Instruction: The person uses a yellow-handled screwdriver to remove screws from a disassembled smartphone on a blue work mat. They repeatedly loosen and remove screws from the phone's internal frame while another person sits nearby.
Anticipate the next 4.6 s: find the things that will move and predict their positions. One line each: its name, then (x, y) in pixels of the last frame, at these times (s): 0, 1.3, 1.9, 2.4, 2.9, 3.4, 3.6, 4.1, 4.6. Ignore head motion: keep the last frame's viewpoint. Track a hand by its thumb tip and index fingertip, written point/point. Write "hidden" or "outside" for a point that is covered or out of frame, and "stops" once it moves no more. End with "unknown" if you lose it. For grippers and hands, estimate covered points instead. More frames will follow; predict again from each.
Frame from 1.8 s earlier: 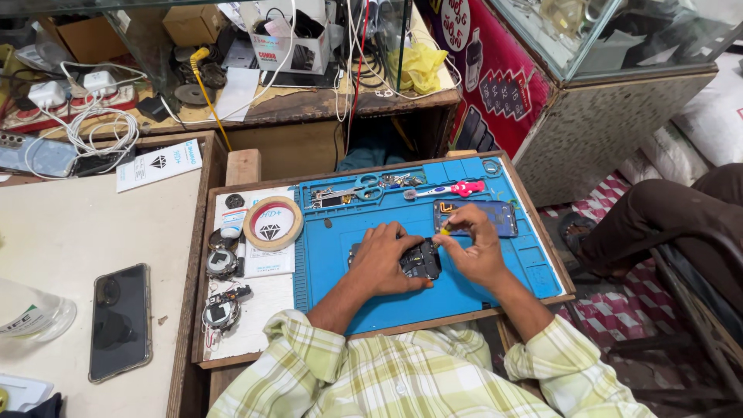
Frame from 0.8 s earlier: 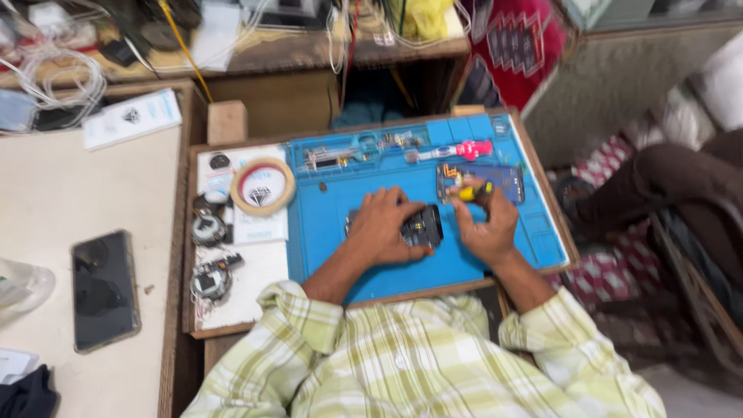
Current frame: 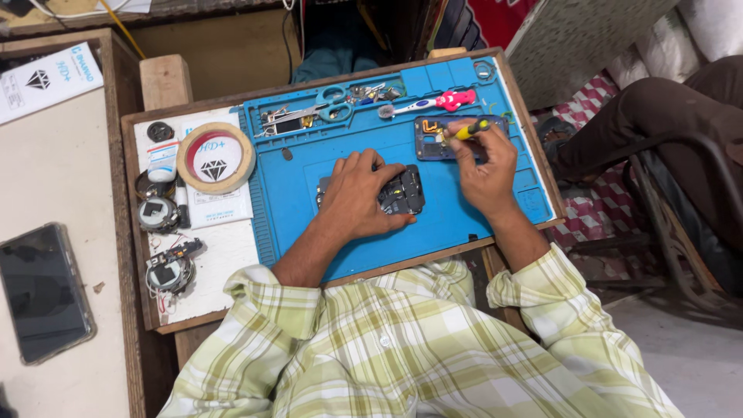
yellow-handled screwdriver: (464, 132) (426, 182) (395, 176) (436, 180) (515, 167) (485, 240) (476, 245) (467, 248) (546, 208)
disassembled smartphone: (378, 193) (397, 205) (374, 197) (403, 199) (413, 207) (410, 216) (404, 215) (398, 212) (395, 211)
small black phone speaker module: hidden hidden hidden hidden (464, 171) (455, 198) (448, 202) (434, 203) hidden
left hand: (410, 226)/(401, 171) (425, 235)/(408, 162) (408, 232)/(386, 148) (431, 231)/(415, 182) (445, 240)/(433, 185) (445, 203)/(442, 191) (440, 200)/(434, 194) (428, 193)/(422, 195) (428, 209)/(414, 189)
right hand: (454, 136)/(453, 126) (431, 189)/(422, 174) (402, 184)/(402, 168) (424, 197)/(430, 174) (478, 174)/(489, 167) (464, 219)/(468, 217) (455, 223)/(459, 220) (447, 222)/(448, 221) (512, 170)/(524, 164)

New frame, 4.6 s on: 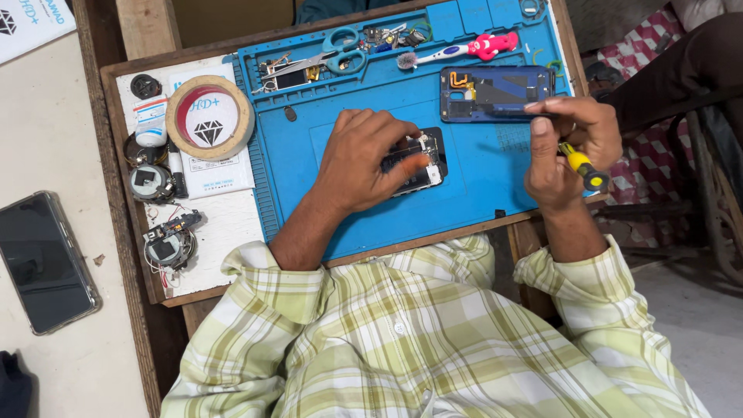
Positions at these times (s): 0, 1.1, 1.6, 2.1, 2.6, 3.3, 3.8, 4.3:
yellow-handled screwdriver: (579, 164) (464, 141) (456, 139) (444, 140) (430, 140) (409, 135) (413, 128) (409, 125)
disassembled smartphone: (389, 165) (384, 166) (379, 168) (376, 166) (365, 167) (347, 154) (349, 148) (344, 143)
left hand: (428, 163)/(413, 138) (356, 212)/(351, 146) (350, 212)/(347, 146) (346, 209)/(343, 145) (336, 208)/(332, 147) (322, 193)/(316, 127) (346, 197)/(313, 114) (335, 192)/(309, 113)
right hand: (540, 114)/(557, 106) (440, 142)/(431, 124) (432, 146)/(423, 127) (420, 168)/(414, 124) (411, 171)/(410, 127) (399, 155)/(399, 131) (396, 149)/(392, 106) (391, 145)/(388, 106)

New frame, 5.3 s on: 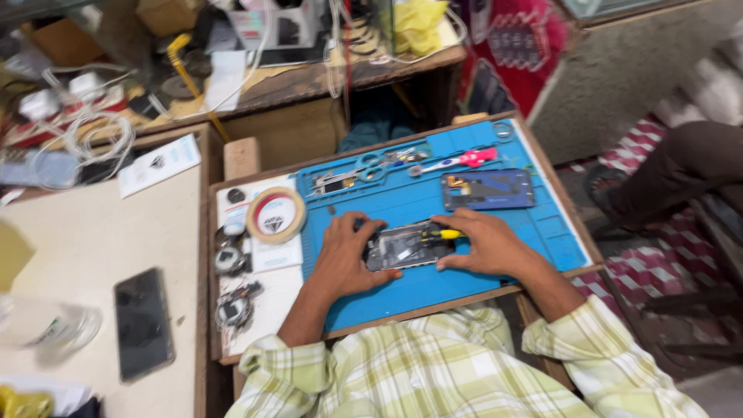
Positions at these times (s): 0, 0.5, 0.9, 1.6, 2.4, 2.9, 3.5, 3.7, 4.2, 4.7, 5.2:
yellow-handled screwdriver: (448, 235) (448, 230) (426, 233) (408, 226) (398, 221) (386, 220) (379, 218) (378, 218) (395, 212) (376, 216) (357, 215)
disassembled smartphone: (407, 246) (400, 242) (378, 247) (360, 241) (348, 237) (338, 237) (329, 236) (327, 238) (335, 236) (320, 239) (305, 239)
black smartphone in clear case: (143, 323) (143, 323) (98, 316) (69, 311) (43, 302) (9, 308) stops
left hand: (397, 281)/(382, 222) (154, 293)/(74, 295) (124, 308)/(61, 300) (17, 266)/(18, 271) (24, 255)/outside (229, 200)/(187, 165) (347, 263)/(339, 221) (347, 262)/(346, 226) (347, 261)/(348, 228) (339, 263)/(336, 226) (331, 262)/(332, 226)
right hand: (438, 270)/(433, 217) (439, 265)/(431, 212) (419, 269)/(414, 215) (400, 262)/(394, 209) (392, 258)/(384, 205) (377, 259)/(370, 203) (372, 259)/(363, 205) (369, 256)/(361, 208) (389, 233)/(390, 213) (372, 243)/(367, 210) (348, 246)/(343, 211)

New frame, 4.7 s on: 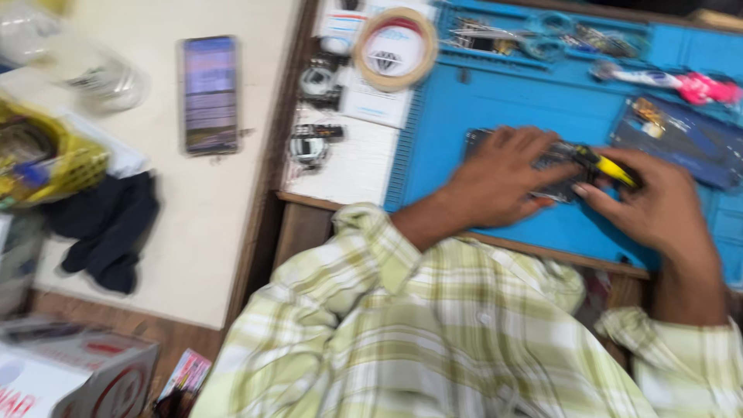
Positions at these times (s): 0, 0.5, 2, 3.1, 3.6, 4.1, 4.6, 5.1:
yellow-handled screwdriver: (611, 168) (609, 165) outside (655, 153) (644, 168) (624, 197) (581, 188) (579, 183)
disassembled smartphone: (528, 164) (525, 161) (524, 159) (524, 164) (524, 173) (521, 178) (538, 176) (533, 179)
left hand: (553, 207)/(578, 166) (544, 201)/(573, 164) (544, 200)/(565, 164) (543, 203)/(546, 178) (544, 197)/(546, 184) (540, 201)/(540, 188) (530, 191)/(534, 183) (528, 192)/(534, 184)
right hand: (583, 195)/(599, 155) (574, 193)/(590, 150) (720, 132)/outside (613, 157)/(716, 133) (599, 171)/(703, 151) (578, 195)/(682, 192) (543, 199)/(630, 189) (533, 199)/(623, 182)

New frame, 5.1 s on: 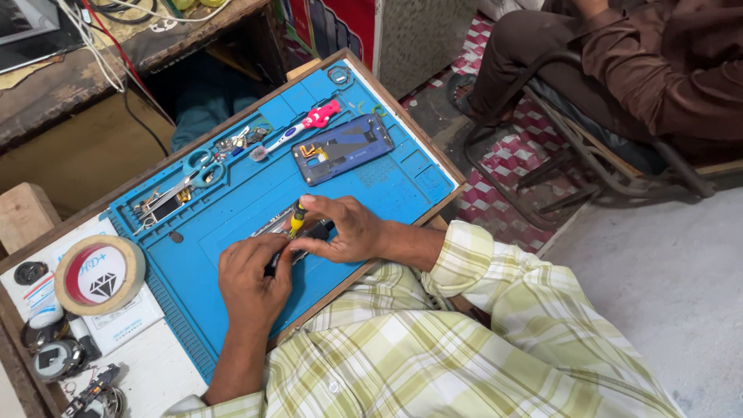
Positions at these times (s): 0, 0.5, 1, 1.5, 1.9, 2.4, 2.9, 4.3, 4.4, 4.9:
yellow-handled screwdriver: (297, 219) (307, 215) (336, 183) (339, 201) (337, 181) (326, 189) (316, 195) (312, 191) (307, 193) (320, 176)
left hand: (291, 247)/(285, 241) (296, 247)/(288, 238) (318, 254)/(311, 223) (323, 252)/(315, 221) (327, 251)/(321, 225) stops
right hand: (297, 249)/(304, 202) (306, 240)/(318, 187) (334, 204)/(346, 150) (336, 223)/(345, 174) (328, 200)/(349, 155) (322, 209)/(334, 166) (316, 216)/(321, 170) (304, 214)/(309, 166) (310, 220)/(314, 180) (314, 196)/(321, 153)

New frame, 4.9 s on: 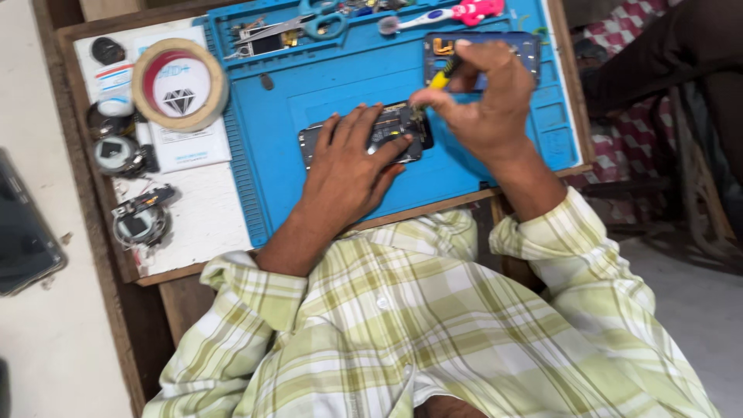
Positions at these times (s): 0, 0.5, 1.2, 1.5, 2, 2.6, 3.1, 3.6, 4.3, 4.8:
yellow-handled screwdriver: (440, 79) (423, 101) (422, 96) (425, 94) (425, 97) (421, 92) (558, 26) (524, 42) (506, 53) (517, 51)
left hand: (403, 170)/(408, 137) (405, 172)/(412, 140) (405, 172)/(409, 140) (403, 172)/(408, 139) (403, 171)/(407, 139) (400, 169)/(405, 135) (391, 170)/(406, 155) (392, 173)/(400, 160) (397, 185)/(395, 179) (392, 168)/(388, 162)
right hand: (417, 101)/(459, 49) (420, 106)/(447, 73) (418, 109)/(443, 74) (421, 107)/(448, 73) (410, 119)/(445, 75) (409, 114)/(443, 65) (536, 26)/outside (505, 41)/(571, 4) (490, 57)/(545, 23) (499, 52)/(562, 23)

